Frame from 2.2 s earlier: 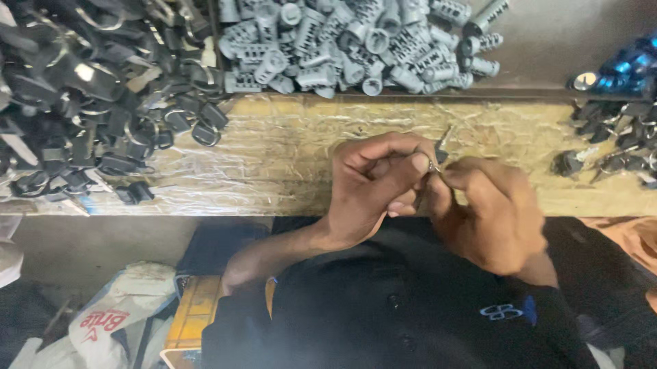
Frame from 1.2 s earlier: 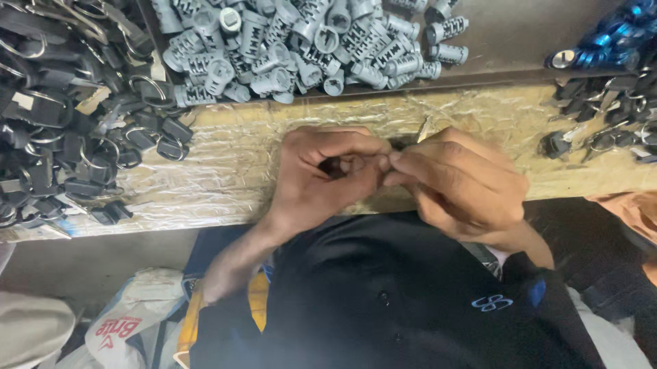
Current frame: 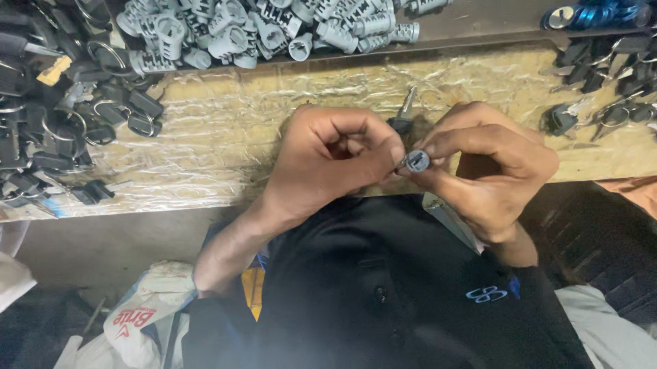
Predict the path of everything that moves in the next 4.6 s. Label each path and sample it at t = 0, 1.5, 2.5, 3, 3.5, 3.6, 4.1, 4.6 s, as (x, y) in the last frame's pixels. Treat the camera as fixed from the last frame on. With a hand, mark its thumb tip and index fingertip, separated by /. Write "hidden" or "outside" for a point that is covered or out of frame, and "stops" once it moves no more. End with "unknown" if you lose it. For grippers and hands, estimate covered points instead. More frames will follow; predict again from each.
grey lock cylinder: (417, 161) (411, 163) (408, 164) (356, 145) (349, 142) (352, 146) (349, 144) (350, 138)
left hand: (396, 154)/(398, 157) (393, 159)/(386, 163) (415, 175)/(400, 148) (353, 141)/(357, 125) (342, 140)/(348, 133) (346, 142)/(350, 136) (343, 138)/(347, 134) (343, 134)/(348, 127)
right hand: (410, 164)/(429, 140) (408, 148)/(437, 163) (393, 160)/(428, 177) (407, 166)/(405, 143) outside outside outside outside

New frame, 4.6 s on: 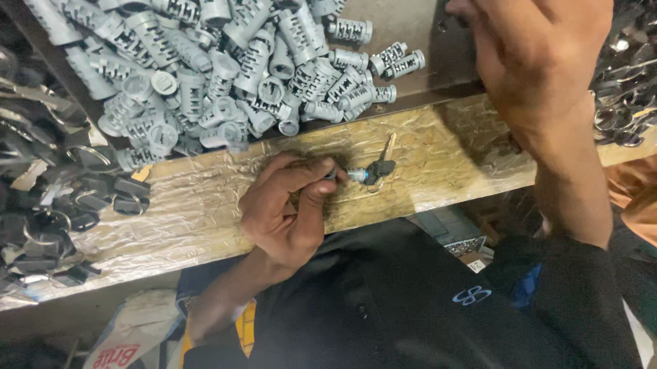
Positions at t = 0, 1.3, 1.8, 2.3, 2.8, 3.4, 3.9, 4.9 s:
black-headed key pair with blue-capped lock cylinder: (376, 171) (376, 171) (376, 171) (453, 151) (397, 227) (368, 203) hidden hidden
grey lock cylinder: (331, 174) (365, 224) (350, 214) (325, 197) (340, 201) hidden hidden hidden
blue metal cap: hidden (376, 223) (357, 212) (335, 199) (350, 198) hidden hidden hidden
left hand: (323, 171)/(327, 164) (371, 217)/(373, 214) (361, 217)/(363, 200) (329, 209)/(337, 180) (347, 204)/(351, 190) (353, 189)/(360, 180) (355, 188)/(358, 188) (352, 148)/(359, 151)
right hand: (479, 31)/(486, 32) (384, 226)/(389, 221) (377, 226)/(376, 217) (468, 136)/(459, 120) (399, 205)/(417, 191) (382, 197)/(395, 189) (480, 20)/(474, 4) (481, 39)/(469, 18)

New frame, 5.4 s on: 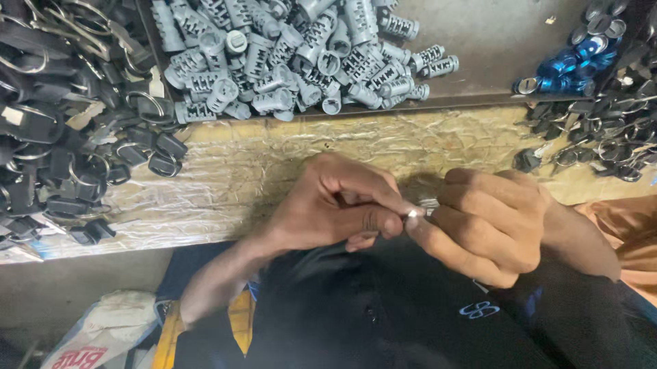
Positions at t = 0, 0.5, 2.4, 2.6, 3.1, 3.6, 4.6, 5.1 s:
left hand: (399, 223)/(413, 212) (360, 164)/(356, 155) (359, 149)/(358, 150) (364, 152)/(363, 153) (366, 153)/(366, 153) (332, 144)/(339, 148) (376, 171)/(385, 169) (378, 173)/(384, 169)
right hand: (412, 214)/(409, 210) outside unknown

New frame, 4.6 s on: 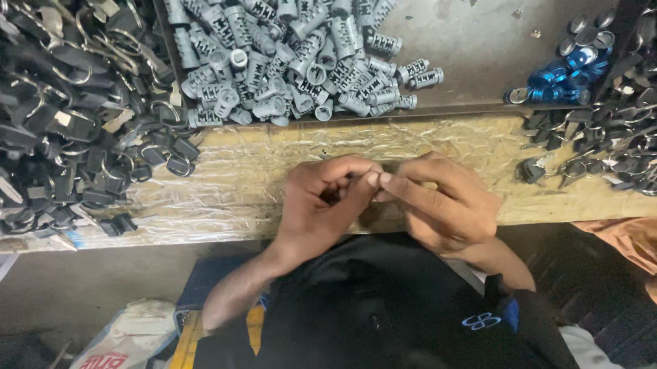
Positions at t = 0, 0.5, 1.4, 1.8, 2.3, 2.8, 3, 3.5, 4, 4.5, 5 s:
grey lock cylinder: (383, 43) (383, 43) (424, 178) (400, 183) (412, 186) (402, 188) (406, 181) (373, 176) (376, 179) (386, 183) (388, 249)
blue metal cap: hidden hidden hidden hidden hidden hidden hidden hidden (497, 59) (448, 132) (428, 181)
left hand: (376, 180)/(386, 178) (380, 183)/(385, 179) (396, 175)/(406, 194) (387, 174)/(388, 182) (392, 184)/(392, 190) (390, 186)/(380, 191) (400, 169)/(394, 167) (367, 176)/(370, 173) (369, 180)/(368, 180) (376, 183)/(379, 178) (383, 238)/(390, 219)
right hand: (395, 189)/(394, 176) (403, 178)/(402, 168) (429, 186)/(442, 164) (407, 186)/(409, 161) (414, 193)/(419, 168) (415, 195)/(413, 173) (410, 193)/(416, 178) (569, 104)/(562, 106) (527, 86)/(522, 71) (450, 146)/(452, 140) (377, 248)/(403, 223)

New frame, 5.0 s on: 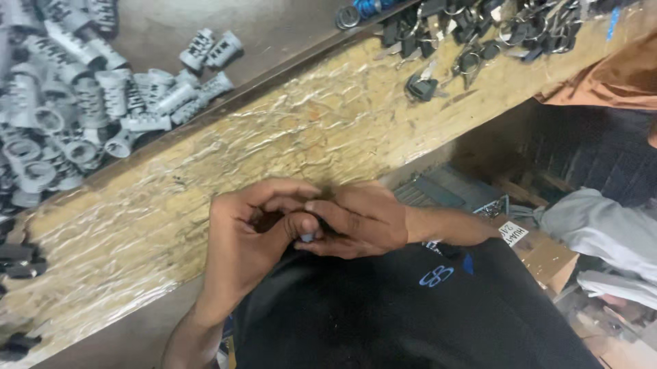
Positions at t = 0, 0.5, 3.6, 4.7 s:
grey lock cylinder: (307, 235) (309, 195) (233, 148) (233, 148)
blue metal cap: (301, 149) (319, 193) (242, 142) (242, 142)
left hand: (310, 220)/(309, 197) (317, 195)/(315, 184) (221, 187)/(224, 180) (234, 169)/(234, 168)
right hand: (301, 236)/(307, 202) (393, 120)/(423, 90) outside unknown

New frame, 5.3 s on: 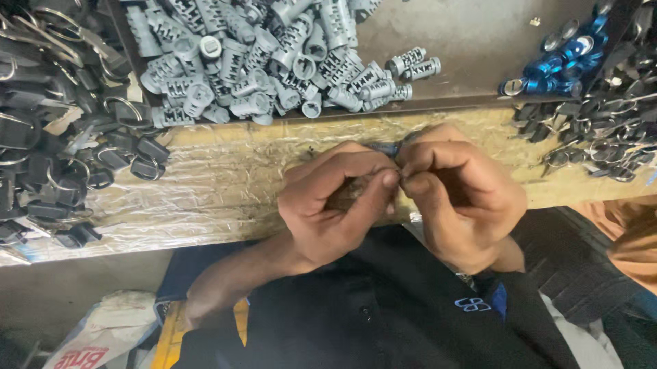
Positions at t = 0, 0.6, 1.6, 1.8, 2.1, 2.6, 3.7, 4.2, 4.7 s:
grey lock cylinder: (407, 59) (407, 59) (407, 59) (407, 59) (407, 59) (407, 59) (407, 59) (414, 136) (402, 180)
left hand: (387, 173)/(389, 170) (393, 185)/(383, 177) (353, 155)/(353, 158) (336, 149)/(340, 151) (354, 165)/(366, 166) (354, 166)/(365, 162) (361, 172)/(365, 167) (367, 164)/(379, 174) (383, 173)/(380, 179)

